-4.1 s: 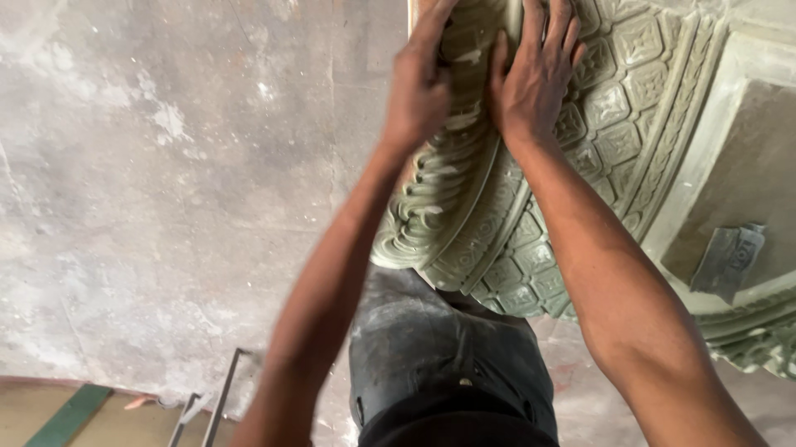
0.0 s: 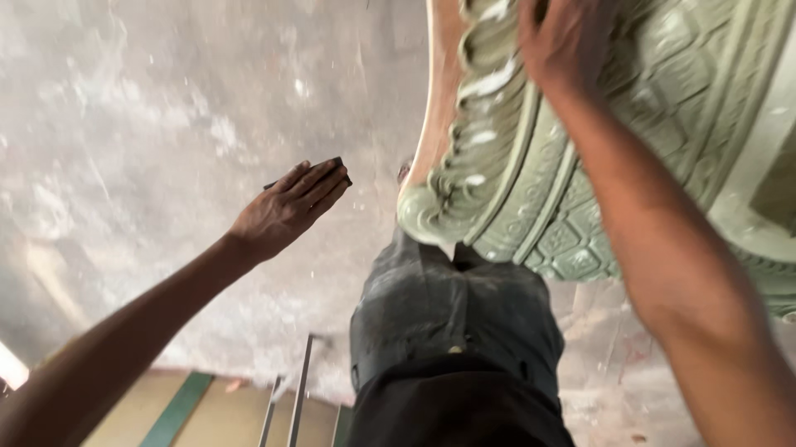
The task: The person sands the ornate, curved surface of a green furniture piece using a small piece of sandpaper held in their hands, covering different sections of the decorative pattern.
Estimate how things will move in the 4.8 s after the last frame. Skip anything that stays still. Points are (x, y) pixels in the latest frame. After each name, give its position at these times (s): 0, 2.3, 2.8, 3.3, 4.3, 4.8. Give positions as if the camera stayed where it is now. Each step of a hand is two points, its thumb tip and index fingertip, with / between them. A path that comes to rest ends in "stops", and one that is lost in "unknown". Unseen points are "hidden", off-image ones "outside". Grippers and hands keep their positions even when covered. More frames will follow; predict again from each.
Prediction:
small dark folded sandpaper: (328, 166) (282, 15) hidden hidden (354, 238) (185, 1)

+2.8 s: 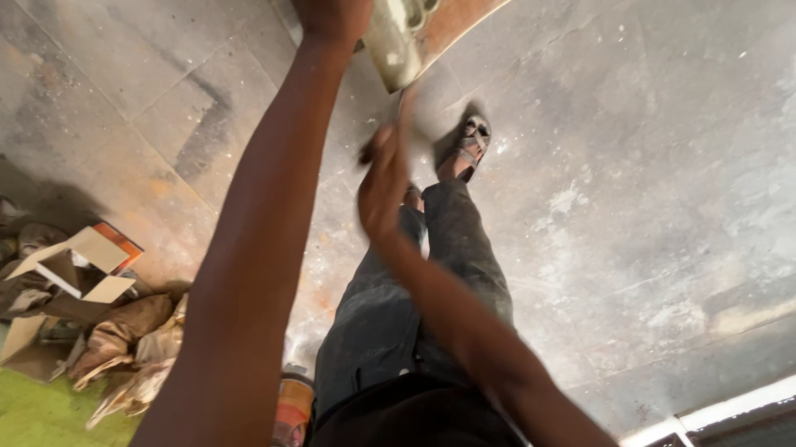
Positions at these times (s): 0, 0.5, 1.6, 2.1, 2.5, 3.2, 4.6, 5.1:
small dark folded sandpaper: hidden hidden (718, 58) (392, 125) (318, 96) (322, 90) (312, 81) (323, 89)
right hand: (393, 140)/(407, 110) (412, 159)/(407, 126) (693, 86)/(690, 72) (398, 147)/(389, 109) (318, 108)/(321, 75) (324, 96)/(324, 70) (319, 97)/(317, 66) (326, 105)/(323, 78)

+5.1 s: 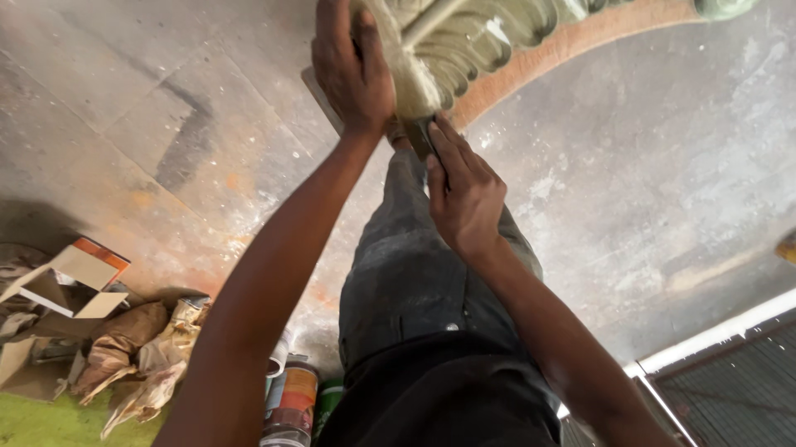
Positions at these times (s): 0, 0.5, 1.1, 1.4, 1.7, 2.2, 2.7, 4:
small dark folded sandpaper: (433, 137) (427, 113) (420, 82) (424, 100) (429, 99) (418, 114) (429, 64) (425, 110)
left hand: (364, 21)/outside (363, 13)/outside outside outside outside outside (373, 24)/outside (357, 35)/(349, 28)
right hand: (435, 155)/(434, 124) (424, 113)/(421, 80) (437, 111)/(425, 84) (462, 107)/(428, 98) (461, 111)/(424, 94) (468, 118)/(410, 108) (473, 58)/(425, 63) (453, 96)/(427, 100)

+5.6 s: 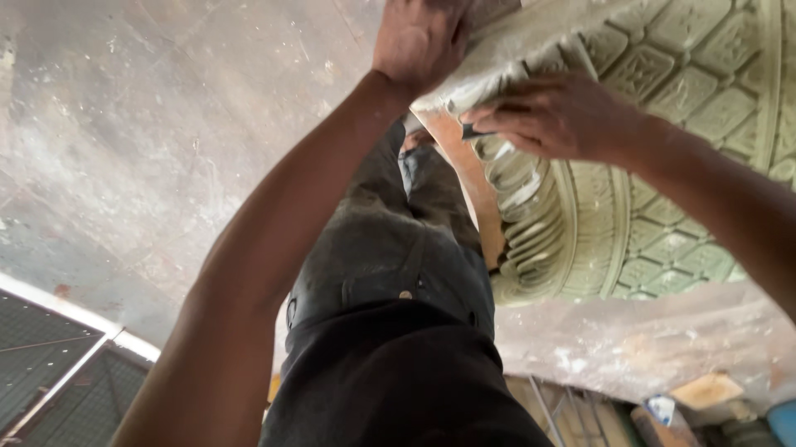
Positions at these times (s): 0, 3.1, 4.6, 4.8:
small dark folded sandpaper: (474, 129) (515, 115) (541, 130) (540, 152)
right hand: (499, 135)/(477, 118) (509, 132)/(505, 124) (527, 150)/(546, 134) (513, 163)/(537, 160)

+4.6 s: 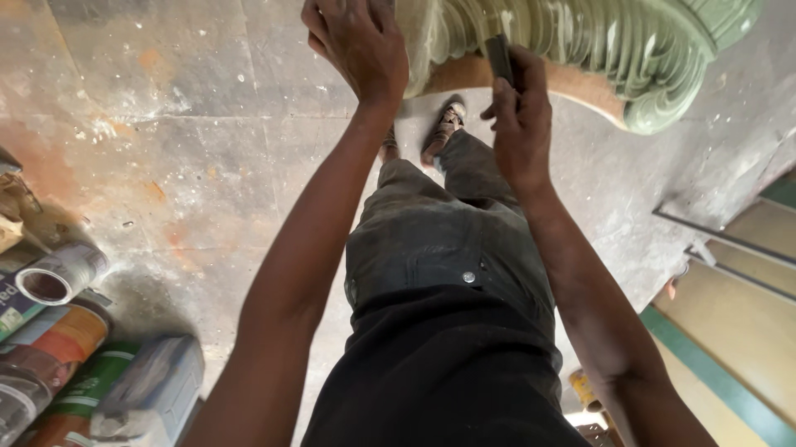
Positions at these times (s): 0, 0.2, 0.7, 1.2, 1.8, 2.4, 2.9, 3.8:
small dark folded sandpaper: (499, 58) (516, 74) (478, 41) hidden hidden hidden outside hidden
left hand: outside outside outside outside/(409, 7) outside/(446, 8) outside outside outside
right hand: (501, 83)/(507, 57) (501, 101)/(518, 83) (476, 51)/(486, 24) (486, 3)/(476, 8) outside outside outside outside

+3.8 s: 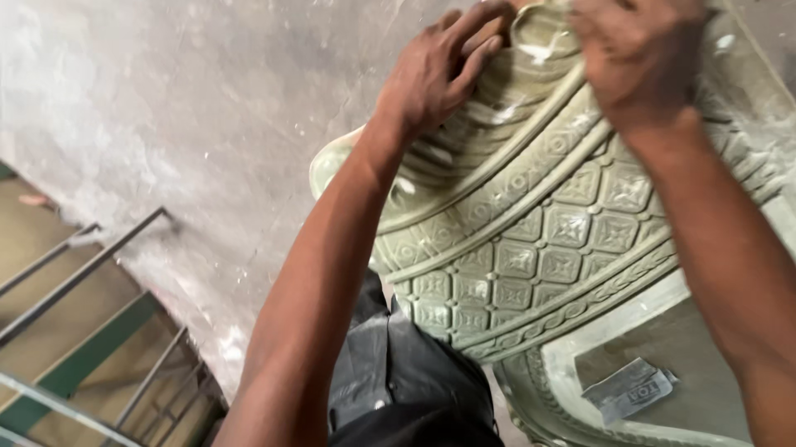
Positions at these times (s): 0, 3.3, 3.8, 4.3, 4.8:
small dark folded sandpaper: hidden hidden (586, 42) (640, 32) (701, 20)
left hand: (492, 46)/(502, 7) (490, 40)/(486, 35) (483, 39)/(484, 36) (489, 45)/(491, 30) (495, 44)/(492, 26)
right hand: (592, 26)/(584, 25) (589, 21)/(582, 32) (568, 41)/(576, 43) unknown

